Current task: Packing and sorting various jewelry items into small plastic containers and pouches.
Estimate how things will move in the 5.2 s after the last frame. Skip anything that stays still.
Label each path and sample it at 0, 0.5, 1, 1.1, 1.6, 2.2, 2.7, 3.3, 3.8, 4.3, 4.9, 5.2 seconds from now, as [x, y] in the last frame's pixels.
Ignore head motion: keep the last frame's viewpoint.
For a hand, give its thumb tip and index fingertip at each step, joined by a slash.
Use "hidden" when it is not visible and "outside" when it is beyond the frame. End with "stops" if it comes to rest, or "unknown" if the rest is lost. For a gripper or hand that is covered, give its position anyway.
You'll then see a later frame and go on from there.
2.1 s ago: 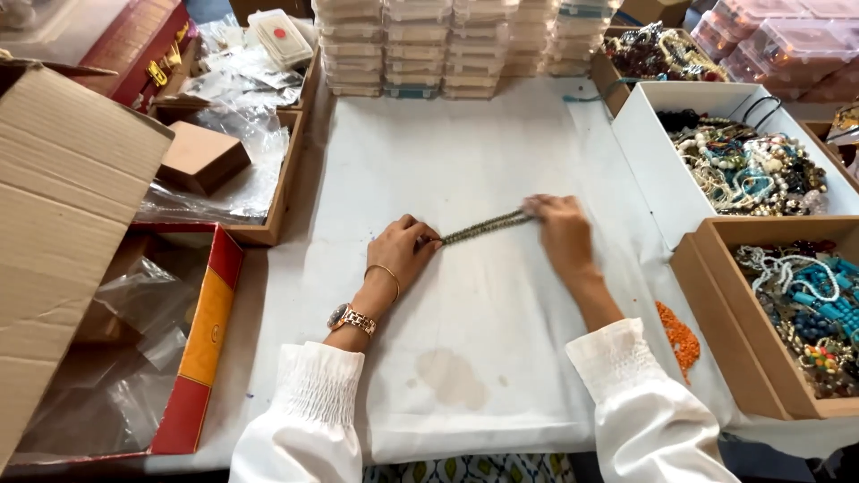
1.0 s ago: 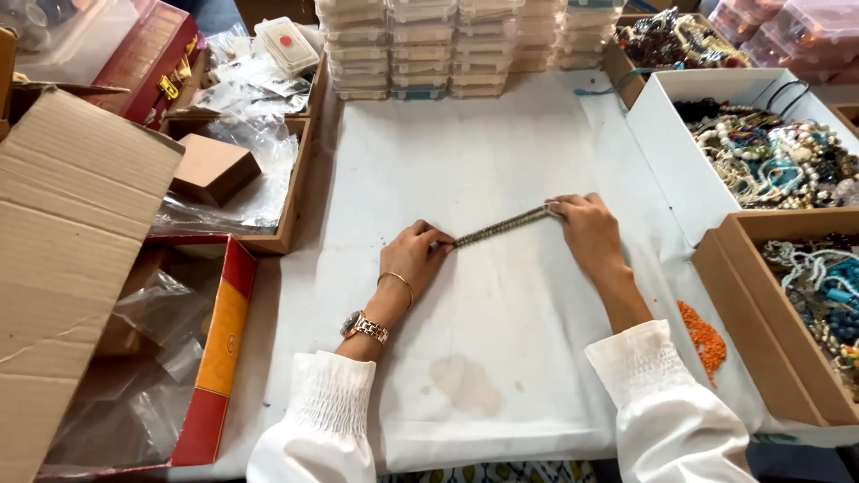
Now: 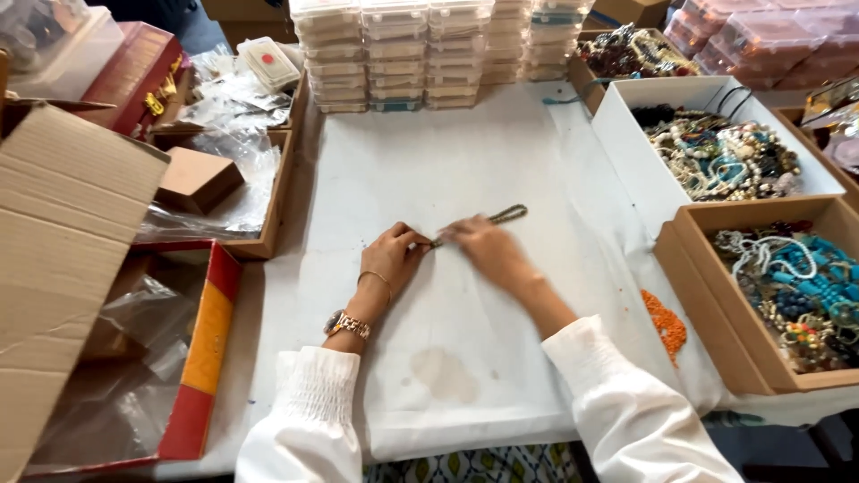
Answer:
dark green beaded necklace: [494, 220] [496, 221] [477, 229] [472, 230] [482, 228] [476, 232] [479, 230] [476, 226] [466, 227] [467, 223] [471, 227] [458, 236]
small pink cloth: [450, 236] [449, 234] [523, 209] [483, 212] [530, 210] [556, 213] stops
left hand: [423, 247]/[423, 246] [432, 248]/[423, 228] [431, 247]/[429, 247] [431, 247]/[429, 247] [434, 249]/[431, 248] [415, 236]/[426, 229] [433, 245]/[442, 256] [431, 239]/[443, 243] [436, 252]/[447, 240] [449, 240]/[448, 230] [460, 224]/[451, 224] [457, 222]/[453, 223]
right hand: [463, 246]/[443, 234] [472, 234]/[453, 223] [526, 212]/[514, 204] [498, 224]/[478, 212] [541, 212]/[526, 203] [502, 222]/[494, 208] [501, 229]/[494, 216] [506, 222]/[503, 214] [475, 228]/[473, 214] [483, 224]/[482, 218] [480, 236]/[486, 236] [462, 244]/[465, 240]

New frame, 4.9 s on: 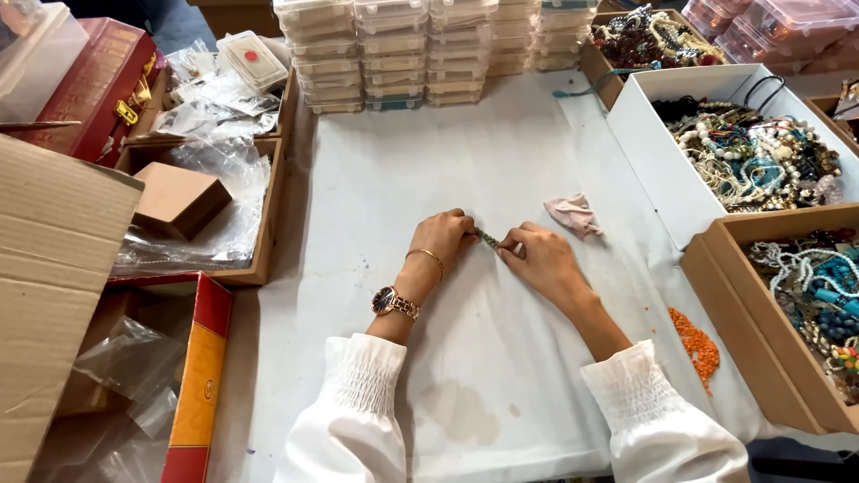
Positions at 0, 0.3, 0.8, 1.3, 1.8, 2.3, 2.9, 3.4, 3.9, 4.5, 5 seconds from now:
dark green beaded necklace: [489, 240] [475, 251] [480, 269] [475, 268] [470, 268] [470, 242] [460, 229] [477, 232] [474, 238] [483, 235] [485, 242]
left hand: [476, 236]/[466, 236] [472, 234]/[468, 234] [478, 237]/[472, 230] [473, 234]/[466, 232] [471, 247]/[476, 224] [456, 244]/[471, 219] [455, 217]/[455, 216] [464, 228]/[478, 214] [467, 227]/[476, 218] [478, 248]/[478, 231] [478, 244]/[476, 230]
right hand: [500, 252]/[505, 250] [481, 261]/[483, 257] [484, 238]/[481, 229] [484, 244]/[478, 230] [481, 245]/[479, 236] [480, 247]/[475, 238] [478, 247]/[472, 240] [478, 248]/[473, 239] [490, 242]/[483, 231] [494, 236]/[493, 230] [497, 242]/[493, 235]

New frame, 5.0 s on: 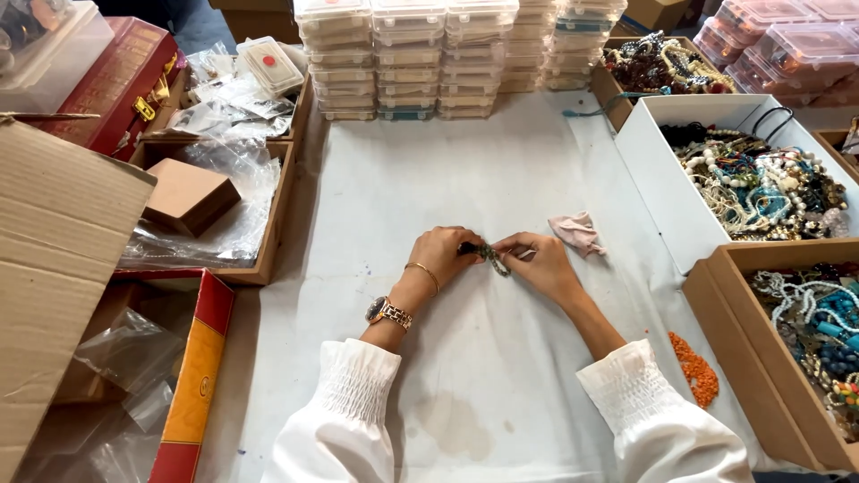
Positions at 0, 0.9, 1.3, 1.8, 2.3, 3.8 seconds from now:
dark green beaded necklace: [489, 255] [480, 251] [476, 250] stops
left hand: [481, 257]/[480, 243] [475, 251]/[477, 242] [479, 259]/[481, 242] [478, 264]/[478, 238] [472, 266]/[475, 238] [461, 263]/[469, 233]
right hand: [500, 255]/[497, 248] [483, 268]/[483, 242] [481, 263]/[486, 240] [487, 257]/[487, 245] [482, 259]/[480, 242] [488, 251]/[481, 238]

